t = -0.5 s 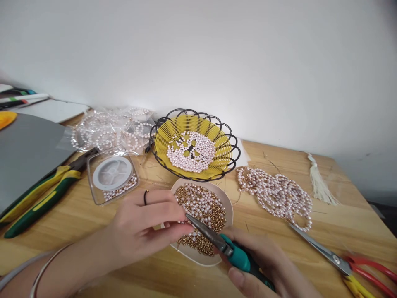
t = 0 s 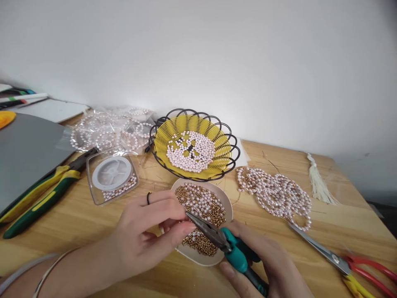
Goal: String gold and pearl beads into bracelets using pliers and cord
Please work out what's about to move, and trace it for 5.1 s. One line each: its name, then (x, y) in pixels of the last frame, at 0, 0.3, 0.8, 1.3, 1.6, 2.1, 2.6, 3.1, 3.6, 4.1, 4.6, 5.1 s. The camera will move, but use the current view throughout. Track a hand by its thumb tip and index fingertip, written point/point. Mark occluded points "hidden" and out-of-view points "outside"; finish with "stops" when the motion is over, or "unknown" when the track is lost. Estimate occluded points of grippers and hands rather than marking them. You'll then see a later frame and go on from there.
teal-handled needle-nose pliers: hidden hidden (231, 236) (243, 224) (248, 228) (238, 244) (267, 216) (268, 216) (264, 217) (251, 235) (254, 226) (251, 235)
pearl and gold bead bracelet: (185, 221) (185, 222) (189, 215) (187, 220) (189, 220) (197, 227) (196, 219) (196, 219) (194, 211) (193, 222) (196, 223) (183, 223)
left hand: (189, 219)/(183, 232) (192, 222)/(185, 230) (186, 211)/(188, 215) (178, 200)/(175, 217) (182, 206)/(181, 222) (190, 216)/(186, 232) (162, 184)/(157, 193) (186, 214)/(198, 206) (186, 198)/(188, 207) (193, 209)/(200, 234) (191, 206)/(199, 208) (198, 229)/(193, 212)

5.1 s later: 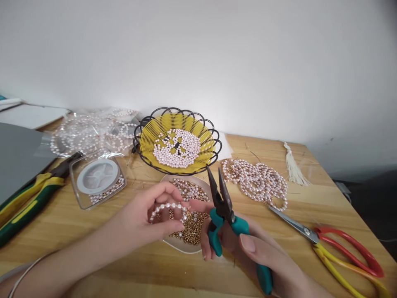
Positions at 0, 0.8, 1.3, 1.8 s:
teal-handled needle-nose pliers: (228, 219) (228, 225) (232, 211) (230, 214)
pearl and gold bead bracelet: (169, 217) (163, 207) (168, 221) (175, 220)
left hand: (183, 220)/(179, 205) (173, 211)/(178, 202) (162, 220)/(163, 235) (175, 215)/(173, 238)
right hand: (240, 235)/(192, 210) (251, 243)/(194, 233) (253, 218)/(200, 223) (254, 227)/(199, 229)

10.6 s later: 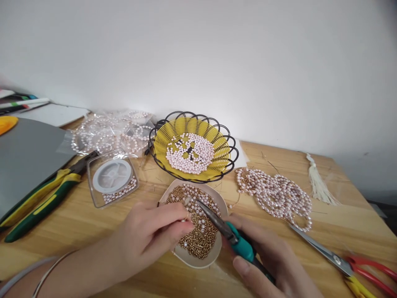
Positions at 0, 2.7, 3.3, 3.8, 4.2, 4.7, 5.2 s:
teal-handled needle-nose pliers: (233, 237) hidden (228, 226) (239, 220) (237, 216) (272, 251) (273, 247)
pearl and gold bead bracelet: (185, 221) (172, 212) (167, 215) (163, 229) (162, 221) (158, 220) (162, 216)
left hand: (189, 220)/(182, 240) (180, 206)/(184, 211) (182, 199)/(186, 205) (182, 198)/(189, 205) (178, 186)/(185, 196) (174, 178)/(174, 187) (167, 180)/(170, 185)

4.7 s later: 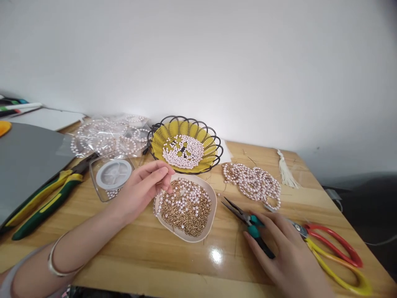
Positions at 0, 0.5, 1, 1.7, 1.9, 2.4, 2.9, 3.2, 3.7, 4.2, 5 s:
teal-handled needle-nose pliers: (251, 223) (248, 213) stops
pearl and gold bead bracelet: (163, 201) (167, 195) (161, 196) (182, 203) (183, 204) (174, 209) (181, 208) (183, 215) (170, 206) (163, 201) (191, 204)
left hand: (174, 168)/(174, 176) (170, 168)/(171, 173) (168, 166)/(171, 172) (180, 197)/(184, 206) (181, 198)/(183, 207) (176, 205)/(175, 213) (184, 202)/(180, 215) (187, 208)/(179, 224) (176, 183)/(166, 200) (157, 158)/(149, 176) (185, 195)/(185, 189)
right hand: (248, 230)/(248, 213) (210, 198)/(200, 194) (182, 189)/(180, 194) (190, 201)/(184, 203) (189, 203)/(184, 205) (190, 205)/(188, 208) (193, 207)/(191, 212) (192, 212)/(193, 219) (199, 195)/(208, 210) (193, 196)/(190, 191) (195, 194)/(190, 198)

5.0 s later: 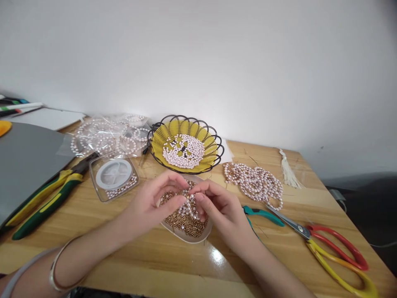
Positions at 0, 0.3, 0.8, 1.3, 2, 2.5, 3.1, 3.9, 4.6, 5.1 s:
pearl and gold bead bracelet: (191, 204) (195, 201) (200, 206) (198, 211) (200, 209) (210, 208) (231, 208) (209, 195) (210, 197) (204, 195)
left hand: (185, 195)/(185, 189) (185, 201)/(187, 204) (182, 206)/(187, 208) (175, 208)/(182, 212) (174, 209)/(180, 212) (174, 208)/(180, 211) (172, 206)/(176, 211) (116, 261)/(121, 259) (116, 279)/outside (118, 266)/(120, 289)
right hand: (195, 194)/(189, 199) (193, 199)/(189, 201) (187, 209)/(188, 212) (186, 212)/(184, 217) (192, 211)/(192, 221) (204, 210)/(206, 221) (217, 211)/(222, 224) (200, 195)/(202, 203) (200, 195)/(201, 205) (199, 191)/(200, 203)

